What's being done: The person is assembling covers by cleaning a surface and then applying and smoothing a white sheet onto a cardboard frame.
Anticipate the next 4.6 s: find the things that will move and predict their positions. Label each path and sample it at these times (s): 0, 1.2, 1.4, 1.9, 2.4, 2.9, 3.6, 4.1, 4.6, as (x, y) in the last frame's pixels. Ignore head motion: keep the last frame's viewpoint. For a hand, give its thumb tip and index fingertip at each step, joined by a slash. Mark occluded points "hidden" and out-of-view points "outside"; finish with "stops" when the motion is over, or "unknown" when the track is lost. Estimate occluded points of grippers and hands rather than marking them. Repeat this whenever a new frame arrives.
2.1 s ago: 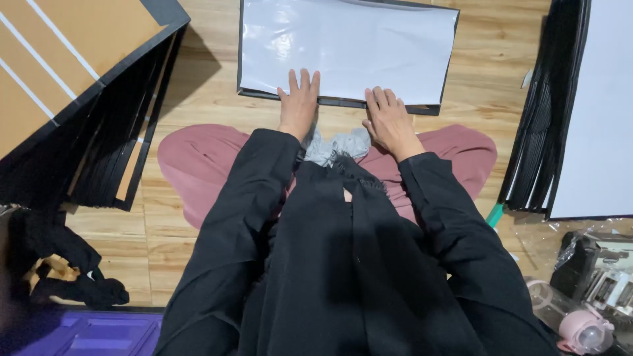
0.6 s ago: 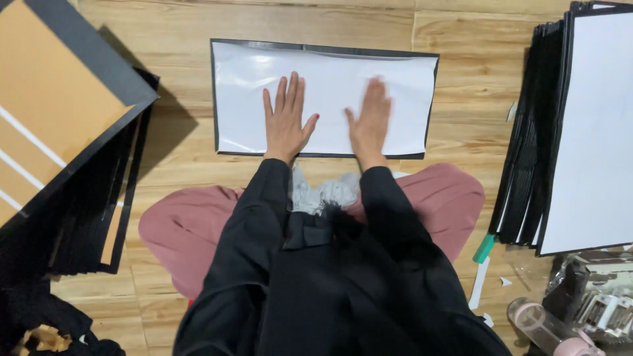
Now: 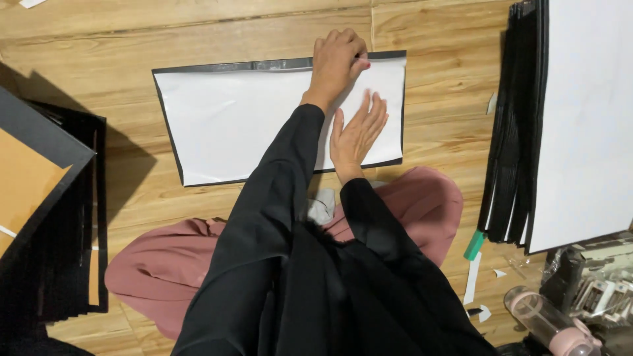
grey cloth: (321, 206) (321, 206) (321, 206) (321, 206) (321, 206) (321, 206) (321, 206) (321, 206) (291, 139)
left hand: (368, 63)/(362, 61) (307, 108)/(304, 75) (308, 110)/(300, 70) (208, 97)/(172, 66) (287, 138)/(268, 105) (233, 147)/(194, 130) (265, 138)/(243, 110) (184, 150)/(143, 141) (199, 164)/(170, 128)
right hand: (343, 109)/(367, 91) (357, 92)/(391, 73) (321, 110)/(350, 77) (351, 84)/(380, 51) (292, 122)/(309, 89) (351, 121)/(386, 104) (273, 134)/(283, 100) (365, 133)/(403, 118) (305, 140)/(294, 138)

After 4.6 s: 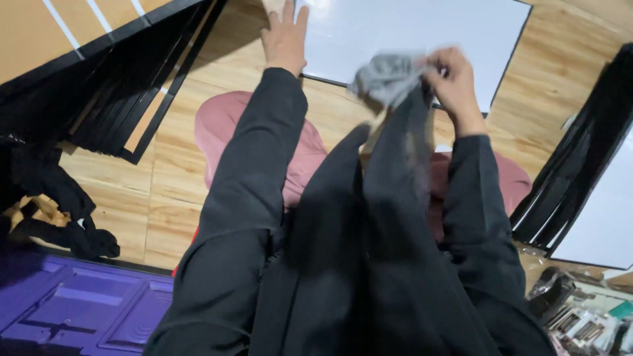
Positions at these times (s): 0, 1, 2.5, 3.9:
grey cloth: (391, 77) (380, 58) outside (472, 61)
left hand: (303, 58)/(304, 6) (308, 72)/(304, 12) (286, 65)/(294, 2) (294, 64)/(306, 6)
right hand: (426, 73)/(421, 65) (351, 67)/(360, 57) outside (448, 77)/(467, 65)

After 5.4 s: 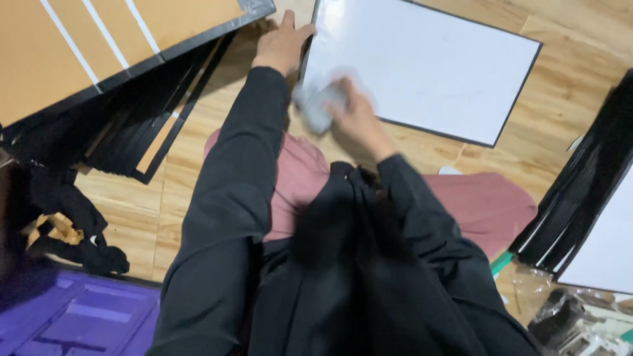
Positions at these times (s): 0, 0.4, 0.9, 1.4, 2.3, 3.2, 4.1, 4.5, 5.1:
grey cloth: (321, 101) (319, 103) outside (538, 108) (410, 18) (429, 98) (480, 36) (402, 75) (553, 162)
left hand: (284, 51)/(312, 28) (289, 46)/(311, 28) (310, 40)/(312, 38) (298, 60)/(307, 35) (382, 71)/(389, 39) (381, 73)/(391, 40) (383, 75)/(389, 42) (375, 71)/(377, 38) (316, 59)/(298, 37)
right hand: (329, 104)/(331, 86) (294, 108)/(289, 86) (317, 28)/outside (517, 116)/(539, 107) (407, 45)/(411, 36) (419, 114)/(421, 111) (465, 37)/(480, 15) (378, 95)/(385, 72) (573, 145)/(605, 132)

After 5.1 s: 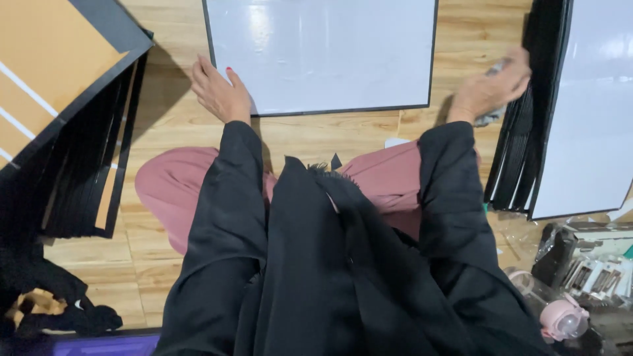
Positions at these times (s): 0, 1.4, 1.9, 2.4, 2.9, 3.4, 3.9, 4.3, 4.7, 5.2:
black-edged cover with white lining: (324, 47) (580, 120) stops
black-edged brown cardboard cover: (49, 69) hidden (84, 102) (334, 71) (323, 74) (323, 75) (322, 75) (321, 59) (332, 30) (322, 69)

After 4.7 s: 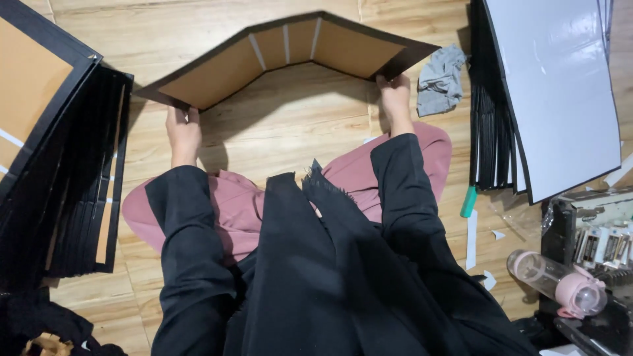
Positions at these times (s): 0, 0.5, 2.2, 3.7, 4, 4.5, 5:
black-edged brown cardboard cover: (287, 44) (287, 82) (259, 69) stops
glossy white sheet: hidden hidden outside (329, 38) (332, 41) (293, 27) (290, 89)
left hand: (191, 106)/(183, 91) (205, 113)/(183, 101) (191, 61)/(130, 31) (304, 70)/(326, 12) (286, 78)/(291, 57) (171, 79)/(170, 62) (218, 121)/(222, 121)
right hand: (378, 73)/(390, 62) (386, 77)/(394, 66) outside outside outside (414, 11)/(425, 10) (393, 78)/(384, 74)

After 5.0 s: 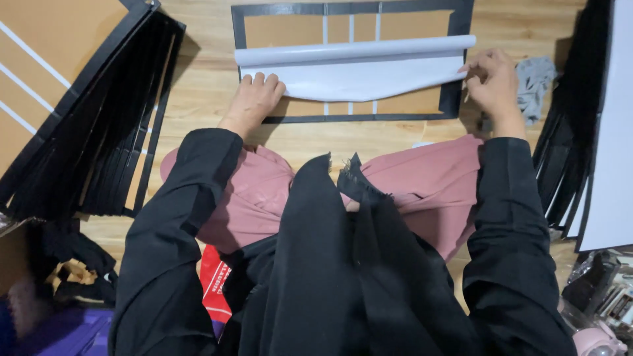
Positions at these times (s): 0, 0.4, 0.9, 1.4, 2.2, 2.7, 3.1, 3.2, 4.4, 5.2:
glossy white sheet: (354, 67) (353, 72) (353, 85) (352, 88) (346, 64) (348, 63) (353, 79) (361, 86) (353, 61) (352, 58)
left hand: (269, 88)/(273, 89) (266, 93)/(270, 99) (262, 106)/(269, 113) (283, 103)/(277, 91) (271, 60)/(264, 25) (242, 21)/(243, 20) (236, 66)/(231, 62) (227, 73)/(226, 71) (248, 28)/(239, 46) (247, 25)/(237, 45)
right hand: (474, 78)/(464, 70) (457, 90)/(457, 94) (462, 110)/(457, 111) (432, 97)/(446, 94) (436, 31)/(443, 14) (461, 18)/(464, 13) (508, 44)/(508, 45) (531, 45)/(535, 52) (464, 11)/(471, 22) (462, 11)/(471, 25)

